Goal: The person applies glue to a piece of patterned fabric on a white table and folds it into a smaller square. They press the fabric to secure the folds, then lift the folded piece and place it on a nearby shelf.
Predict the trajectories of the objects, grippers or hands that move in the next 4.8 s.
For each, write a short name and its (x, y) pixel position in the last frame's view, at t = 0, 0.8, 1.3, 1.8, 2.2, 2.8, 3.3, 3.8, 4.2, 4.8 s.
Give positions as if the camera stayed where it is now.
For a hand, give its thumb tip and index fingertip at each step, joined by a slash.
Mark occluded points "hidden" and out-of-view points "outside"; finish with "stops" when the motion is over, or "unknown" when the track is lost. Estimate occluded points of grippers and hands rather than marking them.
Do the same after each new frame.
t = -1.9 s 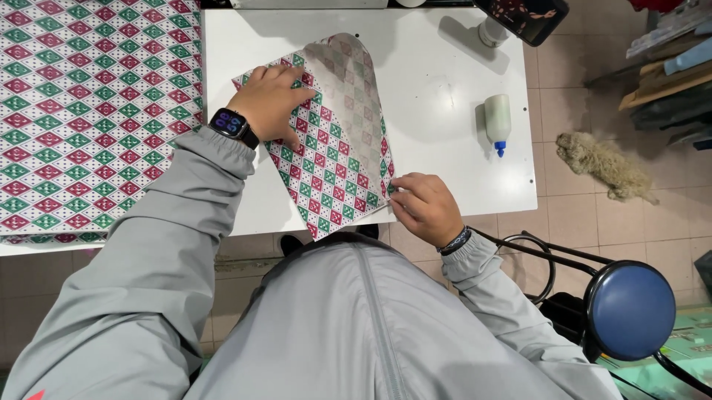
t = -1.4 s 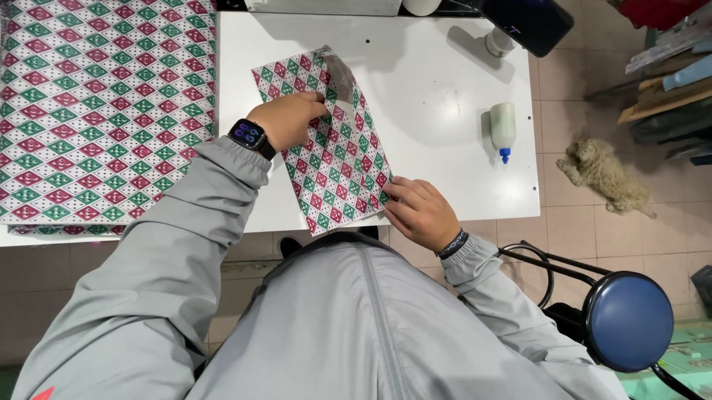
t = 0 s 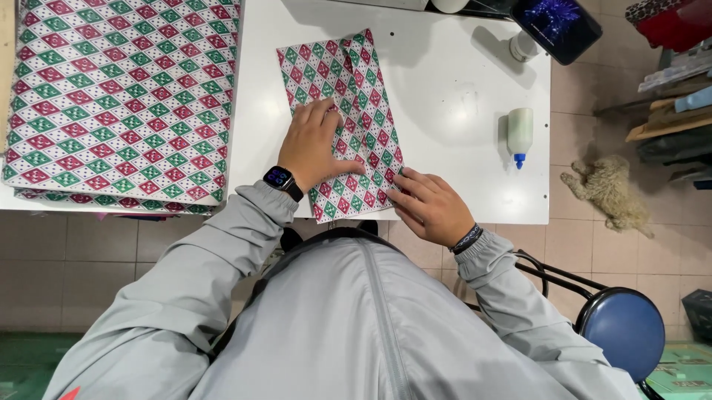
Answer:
left hand: (366, 169)/(339, 126) (378, 191)/(350, 151) (389, 205)/(354, 152) (384, 201)/(360, 159) (383, 200)/(364, 176) (385, 199)/(371, 176) (383, 200)/(372, 177) (382, 199)/(372, 177) (382, 200)/(369, 179) (379, 199)/(378, 154)
right hand: (395, 209)/(388, 194) (387, 233)/(376, 202) (387, 234)/(378, 198) (386, 227)/(380, 189) (383, 223)/(385, 181) (381, 217)/(388, 177) (386, 155)/(387, 122) (364, 123)/(381, 75) (357, 86)/(377, 42) (360, 62)/(375, 23)

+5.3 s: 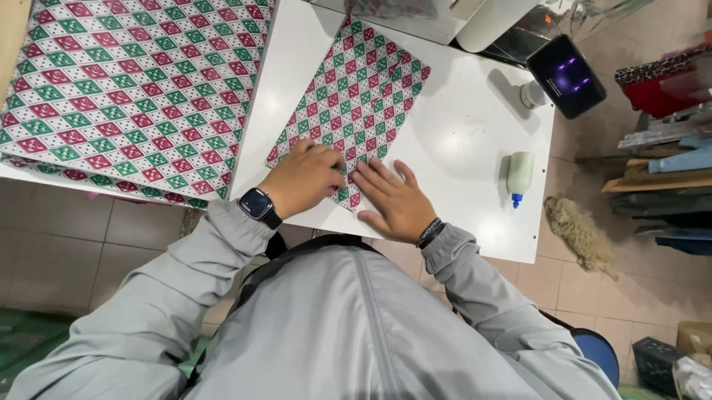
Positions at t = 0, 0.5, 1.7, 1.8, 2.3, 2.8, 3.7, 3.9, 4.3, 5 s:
red and green diamond-patterned sheet: (352, 113) (360, 130) (361, 128) (361, 128) (359, 126) (358, 128) (362, 155) stops
left hand: (332, 190)/(340, 188) (310, 193)/(317, 198) (333, 218)/(320, 203) (335, 217)/(321, 204) (333, 216)/(319, 202) (331, 216)/(319, 197) (323, 190)/(321, 150) (322, 194)/(316, 149) (320, 195)/(310, 149) (354, 158)/(353, 129)
right hand: (358, 217)/(354, 174) (332, 249)/(320, 211) (388, 183)/(387, 175) (396, 176)/(395, 170) (433, 143)/(432, 141) (451, 129)/(456, 119) (322, 222)/(346, 166) (349, 219)/(377, 167) (388, 210)/(421, 168) (346, 168)/(352, 131)

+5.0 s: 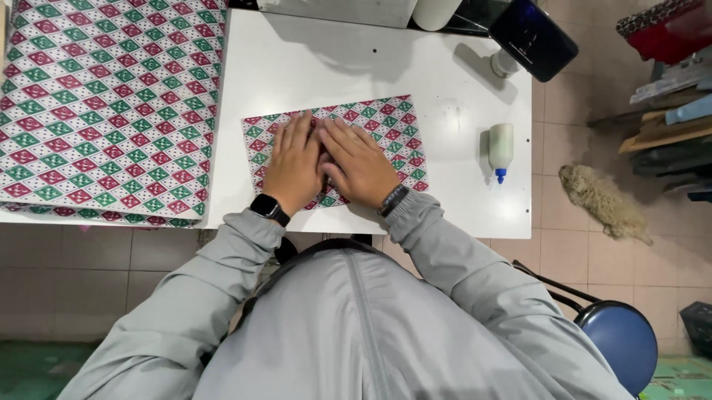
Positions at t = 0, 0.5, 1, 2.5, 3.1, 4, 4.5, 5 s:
left hand: (327, 157)/(322, 128) (313, 149)/(302, 116) (312, 149)/(283, 106) (340, 201)/(316, 147) (352, 204)/(327, 144) (306, 156)/(256, 110) (305, 189)/(255, 141) (298, 221)/(248, 168)
right hand: (319, 167)/(318, 129) (335, 144)/(342, 105) (364, 136)/(389, 93) (367, 135)/(400, 94) stops

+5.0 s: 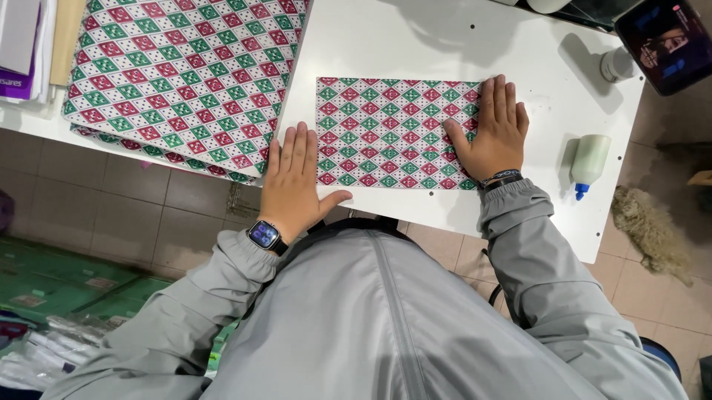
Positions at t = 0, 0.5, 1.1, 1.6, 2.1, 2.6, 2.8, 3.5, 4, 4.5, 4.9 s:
red and green diamond-patterned sheet: (408, 133) (409, 134) (431, 135) (428, 133) (441, 137) stops
left hand: (353, 197)/(313, 133) (349, 200)/(310, 143) (348, 210)/(309, 146) (354, 224)/(324, 143) (365, 202)/(327, 126) (362, 180)/(315, 121) (367, 166)/(320, 105) (370, 190)/(333, 123) (368, 181)/(322, 117) (348, 200)/(324, 135) (354, 234)/(335, 164)
right hand: (444, 121)/(487, 81) (448, 121)/(489, 78) (466, 124)/(503, 94) (369, 189)/(377, 148) (379, 195)/(391, 150) (379, 195)/(391, 150) (380, 195)/(390, 151) stops

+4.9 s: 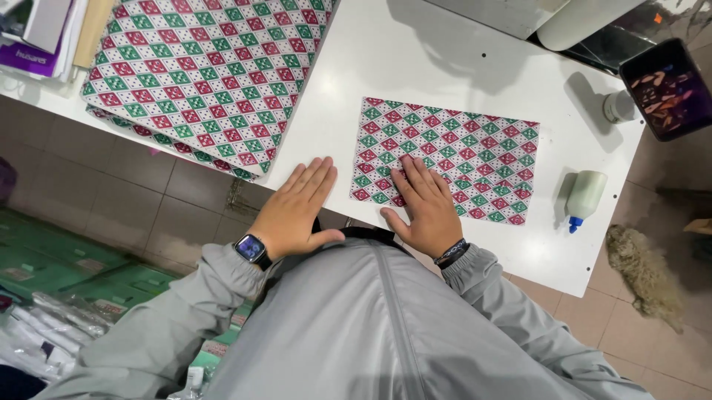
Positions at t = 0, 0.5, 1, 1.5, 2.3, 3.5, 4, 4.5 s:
red and green diamond-patterned sheet: (444, 160) (444, 161) (445, 161) (444, 160) (453, 156) (476, 137) (469, 143) (462, 147)
left hand: (347, 240)/(336, 171) (368, 196)/(341, 128) (372, 189)/(339, 118) (354, 209)/(326, 142) (383, 167)/(341, 106) (313, 206)/(300, 233) (375, 167)/(355, 116) (339, 169)/(339, 153)
right hand: (380, 210)/(391, 170) (380, 211)/(391, 171) (380, 210)/(392, 170) (380, 211)/(391, 171) (392, 214)/(400, 180) (405, 207)/(429, 179) stops

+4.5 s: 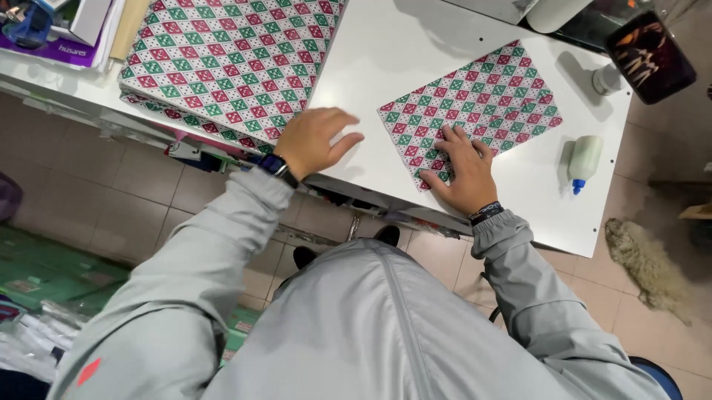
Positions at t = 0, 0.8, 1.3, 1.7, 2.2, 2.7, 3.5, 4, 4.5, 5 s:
red and green diamond-patterned sheet: (472, 114) (455, 102) (460, 102) (459, 96) (466, 101) (470, 96) (465, 96) (461, 100) stops
left hand: (360, 137)/(358, 125) (363, 169)/(348, 115) (373, 138)/(345, 85) (397, 226)/(401, 224) (416, 200)/(418, 164) (422, 206)/(420, 162) (422, 201)/(420, 160) (412, 200)/(414, 169) (403, 198)/(410, 155) (397, 180)/(387, 138)
right hand: (419, 174)/(437, 147) (442, 166)/(426, 144) (429, 166)/(435, 151) (428, 167)/(434, 148) (411, 214)/(416, 162) (419, 224)/(422, 166) (449, 222)/(446, 190) (429, 209)/(437, 179) stops

